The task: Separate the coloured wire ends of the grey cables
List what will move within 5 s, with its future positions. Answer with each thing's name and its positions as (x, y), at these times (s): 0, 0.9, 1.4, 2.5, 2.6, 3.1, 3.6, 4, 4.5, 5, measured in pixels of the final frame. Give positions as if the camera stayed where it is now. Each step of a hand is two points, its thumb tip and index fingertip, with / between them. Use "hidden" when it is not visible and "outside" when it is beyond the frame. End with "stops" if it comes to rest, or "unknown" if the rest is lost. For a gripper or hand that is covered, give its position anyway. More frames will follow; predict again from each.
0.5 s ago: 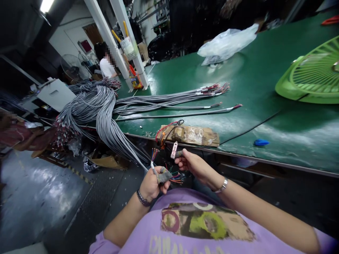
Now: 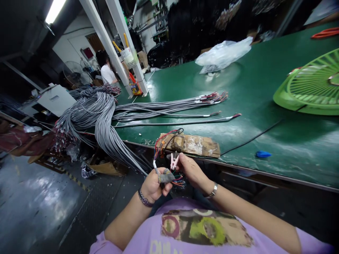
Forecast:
grey cables with coloured wire ends: (157, 171) (155, 180) (155, 176) (155, 179) (158, 180) (155, 179) (157, 181) (155, 177) (158, 175) (160, 175)
left hand: (172, 175)/(170, 177) (173, 181)/(169, 186) (171, 172)/(171, 180) (168, 174)/(167, 179) (172, 177)/(170, 181) (170, 178)/(170, 184) (171, 180)/(170, 187) (170, 176)/(170, 181) (173, 173)/(173, 179) (174, 174)/(173, 180)
right hand: (179, 153)/(172, 164) (178, 154)/(169, 162) (177, 152)/(171, 160) (172, 170)/(169, 173) (170, 175)/(171, 176) (172, 174)/(173, 178) (171, 173)/(174, 178) (174, 157)/(173, 167) (177, 151)/(171, 159) (177, 151)/(173, 161)

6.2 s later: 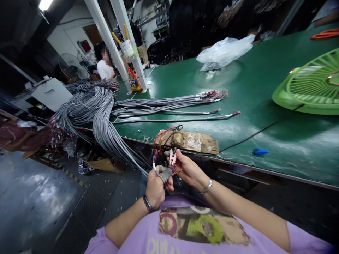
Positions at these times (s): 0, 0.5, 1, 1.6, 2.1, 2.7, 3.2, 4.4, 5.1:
grey cables with coloured wire ends: (157, 171) (155, 176) (153, 177) (155, 171) (155, 174) (158, 178) (158, 179) (156, 174) (153, 175)
left hand: (171, 168)/(169, 175) (169, 174)/(166, 180) (166, 173)/(164, 179) (169, 167)/(167, 173) (170, 171)/(167, 177) (171, 177)/(168, 183) (173, 178)/(170, 184) (171, 171)/(169, 177) (166, 172)/(166, 178)
right hand: (176, 149)/(170, 155) (175, 163)/(171, 170) (172, 175)/(175, 179) (178, 149)/(170, 158) (178, 153)/(170, 165) (172, 172)/(173, 175) (172, 171)/(175, 174) (182, 152)/(173, 164) (173, 176)/(176, 179)

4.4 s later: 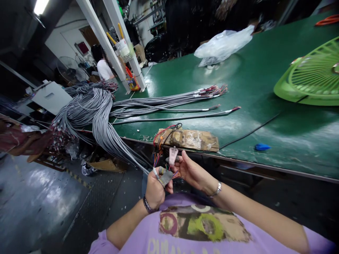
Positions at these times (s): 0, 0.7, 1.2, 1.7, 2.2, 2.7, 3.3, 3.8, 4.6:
right hand: (182, 151)/(173, 163) (173, 175)/(176, 178) (170, 174)/(172, 175) (169, 174)/(174, 177) (180, 152)/(173, 161) (175, 148)/(172, 156) (174, 152)/(172, 159) (174, 150)/(170, 156) (169, 173)/(173, 175)

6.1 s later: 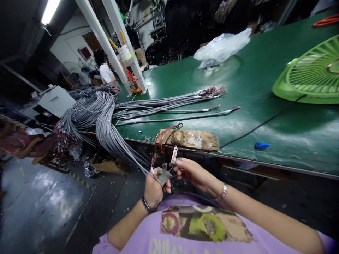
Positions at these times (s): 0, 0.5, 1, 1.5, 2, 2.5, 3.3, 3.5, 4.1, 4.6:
grey cables with coloured wire ends: (154, 174) (156, 175) (153, 170) (156, 168) (154, 172) (156, 169) (155, 174) (156, 174) (158, 171) (165, 178)
left hand: (168, 171)/(167, 179) (170, 173)/(169, 182) (170, 170)/(169, 176) (171, 166)/(171, 173) (170, 170)/(169, 176) (171, 166)/(170, 171) (169, 172)/(167, 177) (169, 171)/(168, 176) (170, 170)/(170, 178) (180, 186)/(174, 189)
right hand: (175, 162)/(176, 166) (170, 166)/(174, 170) (176, 153)/(174, 161) (177, 147)/(171, 153) (179, 146)/(171, 155) (179, 148)/(172, 156) (174, 174)/(175, 173) (174, 170)/(177, 173) (172, 176)/(175, 181) (174, 178)/(176, 181)

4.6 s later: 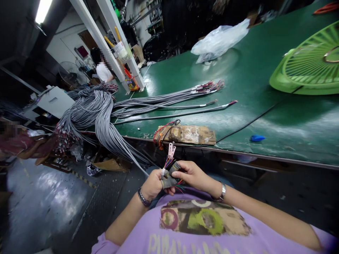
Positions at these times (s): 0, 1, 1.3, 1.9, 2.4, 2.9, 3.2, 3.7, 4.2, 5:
grey cables with coloured wire ends: (163, 173) (159, 174) (155, 171) (157, 172) (158, 171) (154, 166) (155, 163) (157, 165) (156, 166) (157, 171)
left hand: (178, 181)/(173, 184) (172, 175)/(169, 178) (167, 171)/(165, 176) (171, 174)/(167, 179) (169, 169)/(168, 174) (167, 166)/(166, 171) (169, 163)/(167, 168) (170, 164)/(168, 170) (169, 162)/(167, 169) (169, 168)/(167, 174)
right hand: (172, 173)/(174, 175) (168, 171)/(169, 172) (170, 168)/(171, 170) (174, 159)/(176, 166) (169, 165)/(170, 167) (177, 145)/(172, 155) (175, 144)/(172, 154) (177, 142)/(170, 152) (175, 145)/(171, 152) (175, 152)/(172, 161)

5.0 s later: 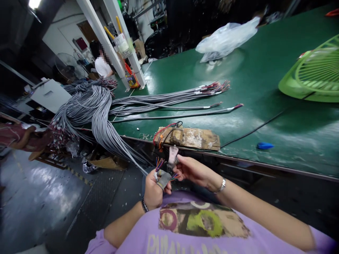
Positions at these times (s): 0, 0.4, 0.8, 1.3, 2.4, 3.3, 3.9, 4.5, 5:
grey cables with coloured wire ends: (156, 176) (157, 182) (159, 181) (153, 175) (150, 176) (153, 168) (158, 167) (154, 177) hidden
left hand: (169, 173)/(166, 179) (169, 179)/(167, 182) (172, 181)/(169, 185) (164, 171)/(163, 175) (162, 169)/(168, 179) (168, 168)/(166, 172) (172, 165)/(171, 171) (169, 176)/(170, 178) unknown
right hand: (176, 156)/(172, 166) (175, 178)/(180, 181) (172, 177)/(178, 181) (178, 151)/(172, 160) (172, 171)/(174, 171) (174, 152)/(173, 161) (176, 147)/(172, 157) (231, 171)/(228, 180) (269, 147)/(263, 147)

